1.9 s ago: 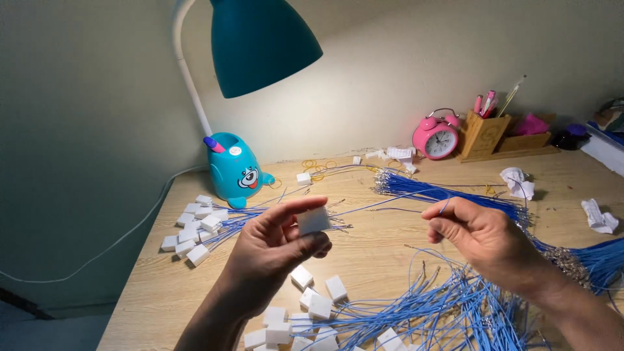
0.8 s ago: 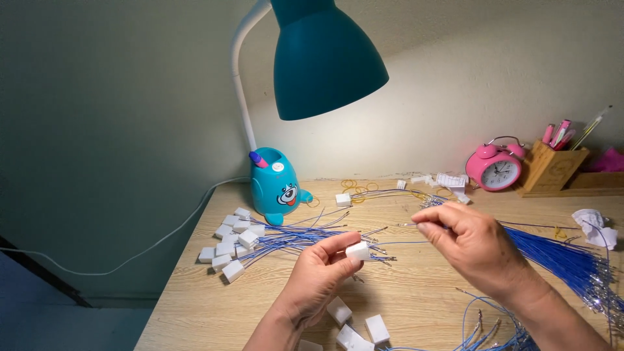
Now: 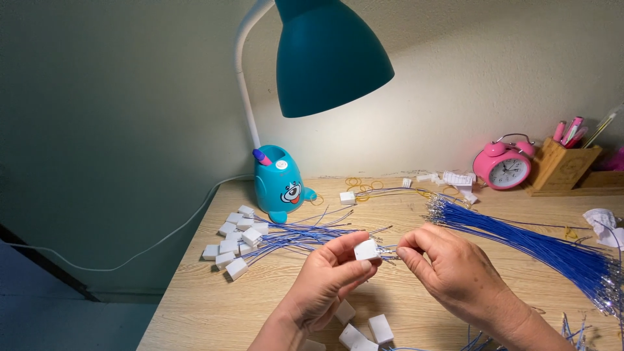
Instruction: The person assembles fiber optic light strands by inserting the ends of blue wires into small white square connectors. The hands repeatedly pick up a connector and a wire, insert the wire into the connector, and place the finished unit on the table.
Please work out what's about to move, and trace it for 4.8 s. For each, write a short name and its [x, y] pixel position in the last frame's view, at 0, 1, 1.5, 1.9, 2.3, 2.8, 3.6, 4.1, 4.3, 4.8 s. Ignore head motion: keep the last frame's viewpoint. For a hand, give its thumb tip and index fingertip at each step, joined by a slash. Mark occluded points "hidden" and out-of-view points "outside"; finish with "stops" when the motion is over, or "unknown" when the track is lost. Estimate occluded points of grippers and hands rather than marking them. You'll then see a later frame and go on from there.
white square connector with blue lead: [367, 251] [371, 256] [373, 259] [375, 260] [376, 260] [378, 263] [377, 264] [378, 265] [380, 266] [357, 256]
blue wire with metal tips: [458, 270] [467, 265] [468, 263] [468, 264] [469, 264] [467, 271] [465, 279] [466, 278] [466, 279] [439, 270]
left hand: [369, 264]/[369, 237] [363, 258]/[371, 240] [366, 261]/[374, 243] [367, 261]/[375, 245] [368, 262]/[377, 246] [371, 263]/[378, 249] [371, 264]/[378, 249] [372, 265]/[380, 251] [373, 267]/[381, 252] [349, 253]/[359, 238]
right hand: [400, 251]/[405, 256] [406, 247]/[410, 252] [400, 253]/[409, 257] [398, 254]/[407, 257] [396, 255]/[405, 258] [394, 258]/[402, 262] [391, 260]/[393, 268] [395, 261]/[398, 268] [394, 262]/[398, 268] [395, 266]/[397, 273]

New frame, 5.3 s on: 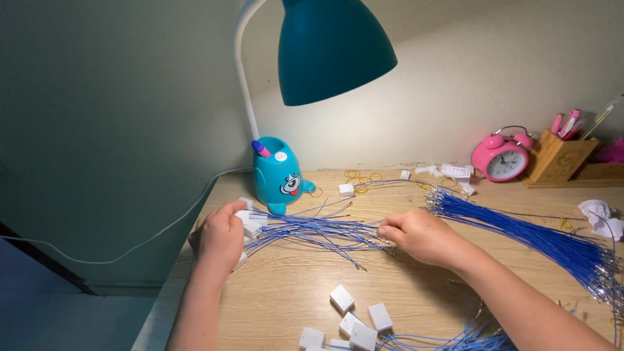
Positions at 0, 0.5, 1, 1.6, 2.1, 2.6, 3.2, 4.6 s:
white square connector with blue lead: [242, 217] [259, 218] [260, 223] hidden hidden hidden hidden hidden
white square connector with blue lead: [380, 317] [381, 315] [391, 273] [331, 223] [333, 220] [369, 230] [367, 248] [371, 253]
left hand: [230, 219]/[245, 204] [255, 220]/[263, 201] [389, 265]/[394, 257] [330, 221]/[336, 209] [324, 209]/[336, 207] [356, 229]/[371, 219] [362, 245]/[367, 236] [366, 248]/[369, 240]
right hand: [383, 229]/[381, 238] [380, 323]/[395, 316] [392, 281]/[393, 286] [474, 289]/[459, 293] [517, 249]/[555, 187] [387, 236]/[377, 245] [430, 218]/[429, 226] [452, 212]/[460, 216]

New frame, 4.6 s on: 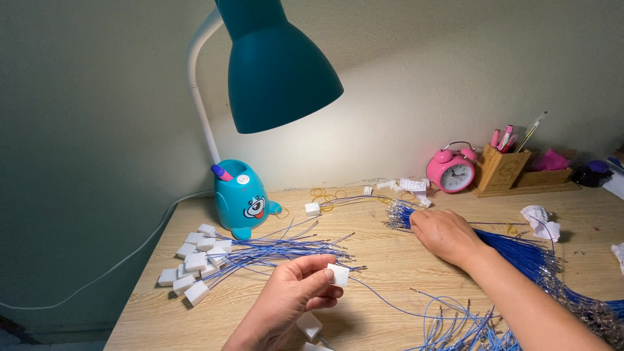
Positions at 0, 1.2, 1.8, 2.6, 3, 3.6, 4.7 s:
blue wire with metal tips: hidden [414, 277] [413, 280] [414, 288] stops
right hand: [415, 226]/[422, 229] [371, 268]/[378, 273] [367, 269]/[375, 275] [363, 274]/[366, 275] [362, 277]/[363, 279] [362, 279]/[364, 282] [357, 276]/[360, 285]

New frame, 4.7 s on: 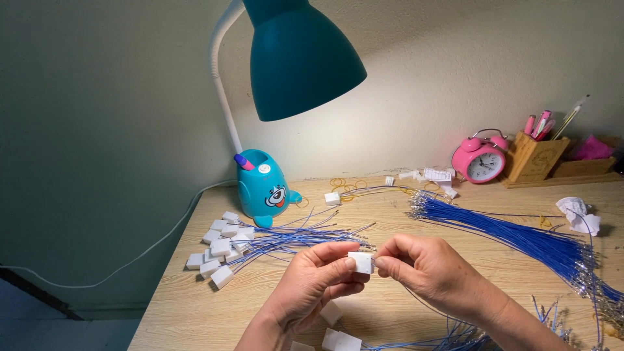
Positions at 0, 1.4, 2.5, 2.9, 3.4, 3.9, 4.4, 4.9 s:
white square connector with blue lead: [361, 262] [235, 235] [246, 258] [246, 258] [246, 258] hidden hidden hidden
white square connector with blue lead: hidden hidden outside outside [451, 268] [299, 204] [304, 205] [377, 247]
blue wire with metal tips: [439, 279] [305, 235] hidden hidden hidden hidden hidden hidden
left hand: [354, 262]/[360, 249] [244, 232]/[236, 216] outside outside [458, 299]/[456, 252] [278, 213]/[277, 172] [281, 214]/[283, 174] [374, 233]/[377, 230]
right hand: [378, 263]/[381, 272] [420, 249]/[418, 250] outside outside [497, 274]/[475, 261] [497, 299]/[504, 306] outside [466, 239]/[461, 236]

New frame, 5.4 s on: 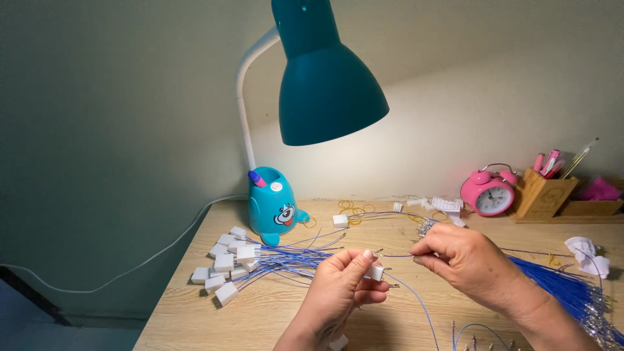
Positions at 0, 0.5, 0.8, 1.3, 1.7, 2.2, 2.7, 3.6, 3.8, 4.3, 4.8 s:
blue wire with metal tips: [468, 252] [458, 267] [458, 267] [457, 275] [453, 278] [453, 269] [453, 272] [454, 274] [454, 277] [455, 299] [456, 304]
left hand: [372, 253]/[375, 261] [375, 262]/[375, 269] [361, 262]/[366, 253] [365, 270]/[370, 251] [364, 261]/[362, 250] [367, 262]/[369, 250] [370, 264]/[371, 253] [372, 264]/[373, 250] [373, 266]/[375, 253] [367, 283]/[368, 271] [367, 281]/[369, 273]
right hand: [417, 259]/[415, 257] [401, 270]/[400, 267] [410, 264]/[410, 266] [407, 261]/[407, 272] [408, 268]/[409, 274] [408, 270]/[411, 275] [409, 269]/[411, 275] [402, 268]/[404, 272] [400, 272]/[401, 273] [387, 285]/[389, 292] [382, 284]/[384, 293]

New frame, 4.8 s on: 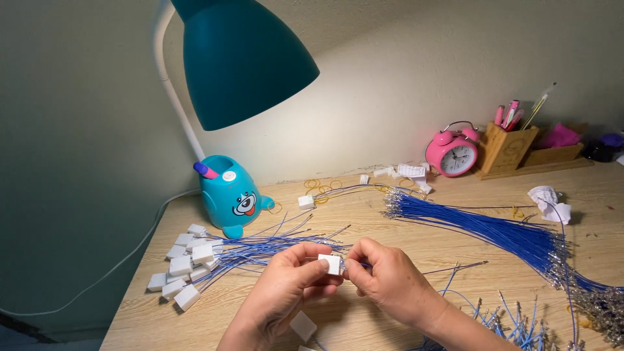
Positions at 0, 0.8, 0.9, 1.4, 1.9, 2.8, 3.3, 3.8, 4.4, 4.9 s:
white square connector with blue lead: [330, 264] [332, 263] [332, 264] [330, 261] [334, 259] [258, 237] [197, 242] [212, 239] [221, 237] [221, 237]
blue wire with metal tips: [421, 273] [419, 273] [418, 272] [420, 267] [420, 267] [337, 248] [282, 241] [288, 242] hidden hidden
left hand: [330, 263]/[332, 255] [329, 262]/[333, 253] [329, 263]/[334, 253] [329, 262]/[333, 251] [331, 258]/[336, 246] [253, 235]/[260, 219] [188, 242]/[195, 231] [203, 237]/[200, 229] [235, 216]/[231, 195] [381, 238]/[381, 213]
right hand: [347, 263]/[350, 272] [348, 264]/[351, 271] [349, 263]/[350, 269] [351, 264]/[356, 269] [349, 258]/[350, 267] [365, 251]/[359, 263] [369, 228]/[363, 223] [419, 223]/[421, 222] [425, 232]/[433, 236] [426, 219]/[428, 223]

